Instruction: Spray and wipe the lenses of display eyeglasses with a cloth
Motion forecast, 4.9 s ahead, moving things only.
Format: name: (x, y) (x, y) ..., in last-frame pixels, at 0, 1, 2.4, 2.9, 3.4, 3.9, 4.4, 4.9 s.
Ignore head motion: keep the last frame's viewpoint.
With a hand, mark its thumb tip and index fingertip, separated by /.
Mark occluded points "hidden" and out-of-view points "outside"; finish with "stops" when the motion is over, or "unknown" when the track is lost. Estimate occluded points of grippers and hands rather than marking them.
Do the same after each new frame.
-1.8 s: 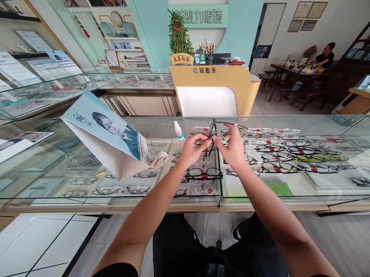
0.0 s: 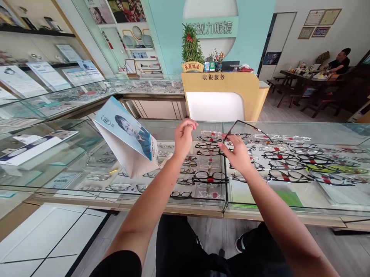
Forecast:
dark-framed eyeglasses: (228, 135) (230, 134) (217, 142) (226, 135) stops
small white spray bottle: hidden (187, 133) hidden (210, 143) (185, 129) (183, 133) stops
cream cleaning cloth: (164, 162) (164, 162) (164, 162) (164, 162) hidden hidden hidden (172, 159)
left hand: (192, 125)/(194, 131) (193, 136)/(186, 133) unknown
right hand: (219, 143)/(220, 140) (223, 140)/(223, 142) (217, 144)/(209, 151) (227, 136)/(217, 140) stops

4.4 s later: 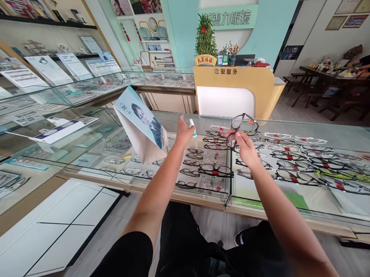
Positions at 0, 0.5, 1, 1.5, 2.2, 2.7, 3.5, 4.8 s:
cream cleaning cloth: hidden (180, 150) (178, 151) (179, 150) (221, 126) (220, 131) (227, 135) (224, 140)
left hand: (193, 127)/(185, 116) (179, 152)/(178, 149) (177, 153)/(178, 150) (179, 145)/(179, 142) (215, 119)/(209, 123) (218, 128)/(212, 130) (232, 138)/(224, 140) (232, 142)/(230, 143)

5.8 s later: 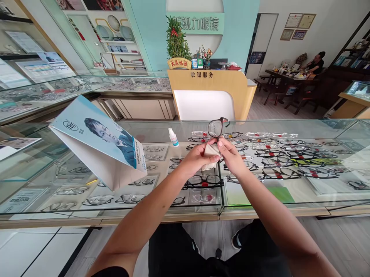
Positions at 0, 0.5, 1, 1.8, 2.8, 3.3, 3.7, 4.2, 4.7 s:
cream cleaning cloth: (211, 155) (210, 154) (208, 154) (214, 151) (212, 155) (212, 154) (212, 154) (201, 144) (200, 143)
left hand: (220, 158)/(219, 142) (224, 156)/(218, 149) (216, 145)/(214, 151) (217, 150)/(217, 150) (214, 144)/(216, 151) (223, 153)/(219, 144) (212, 142)/(214, 149) (197, 131)/(203, 135) (192, 130)/(199, 135)
right hand: (218, 142)/(209, 148) (217, 142)/(207, 146) (216, 143)/(204, 150) (222, 138)/(214, 142) (218, 141)/(210, 145) (219, 140)/(210, 146) (221, 139)/(212, 143) (222, 141)/(215, 149) (218, 143)/(211, 151)

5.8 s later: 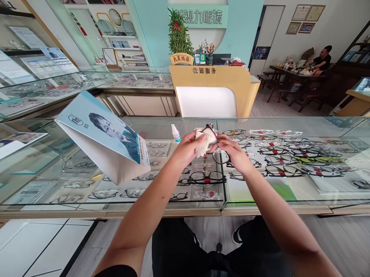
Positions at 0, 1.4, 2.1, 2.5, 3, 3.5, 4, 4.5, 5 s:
dark-framed eyeglasses: (215, 143) (213, 143) (208, 146) (212, 143) (217, 141) (224, 140) (221, 147) (228, 139) (221, 68)
cream cleaning cloth: (205, 141) (205, 141) (201, 142) (204, 140) (192, 135) (173, 159) (166, 158) hidden hidden
left hand: (208, 135)/(209, 137) (209, 137)/(208, 137) (204, 130)/(204, 138) (213, 140)/(208, 135) (189, 122)/(193, 128) (182, 151)/(179, 150) (215, 150)/(212, 125) (221, 147)/(212, 116) (215, 82)/(184, 40)
right hand: (216, 143)/(212, 154) (216, 142)/(209, 154) (209, 149)/(202, 159) (216, 144)/(209, 156) (221, 140)/(212, 150) (226, 140)/(221, 150) (224, 146)/(221, 157) (232, 144)/(229, 151) (233, 96)/(258, 49)

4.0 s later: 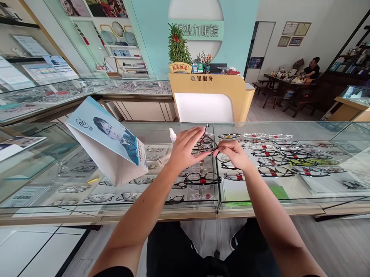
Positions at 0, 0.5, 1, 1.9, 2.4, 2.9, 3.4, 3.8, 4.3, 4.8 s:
dark-framed eyeglasses: (216, 148) (221, 141) (212, 80) (220, 79) (224, 82) (224, 83) (222, 80) (219, 77) (218, 79) (220, 81)
left hand: (210, 152)/(207, 129) (215, 148)/(206, 120) (207, 91)/(180, 59) (209, 95)/(191, 58) (213, 97)/(192, 63) (218, 98)/(195, 61) (215, 99)/(187, 58) (210, 95)/(186, 60) (210, 96)/(182, 61) (212, 96)/(185, 60)
right hand: (218, 148)/(215, 158) (224, 144)/(221, 151) (223, 103)/(241, 66) (231, 94)/(249, 61) (230, 96)/(250, 66) (229, 97)/(244, 72) (227, 97)/(248, 67) (228, 97)/(249, 60) (228, 95)/(245, 60) (226, 97)/(240, 66)

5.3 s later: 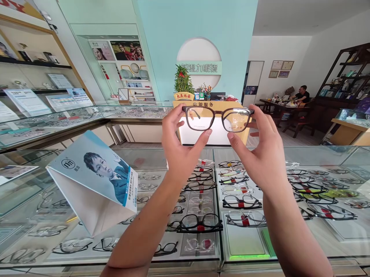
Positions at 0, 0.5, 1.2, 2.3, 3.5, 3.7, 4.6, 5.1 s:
dark-framed eyeglasses: (218, 119) (217, 118) (219, 119) (214, 119) (217, 119) (218, 120) (219, 126) (225, 134)
left hand: (211, 134)/(185, 106) (211, 133)/(185, 106) (213, 135)/(183, 106) (210, 136)/(185, 106) (211, 135)/(184, 109) (211, 135)/(183, 108) (214, 138)/(194, 111) (220, 144)/(209, 116)
right hand: (230, 134)/(243, 102) (230, 134)/(244, 100) (239, 128)/(246, 100) (247, 123)/(243, 107) (248, 116)/(237, 120) (248, 115)/(238, 119) (244, 121)/(237, 117) (229, 133)/(227, 138)

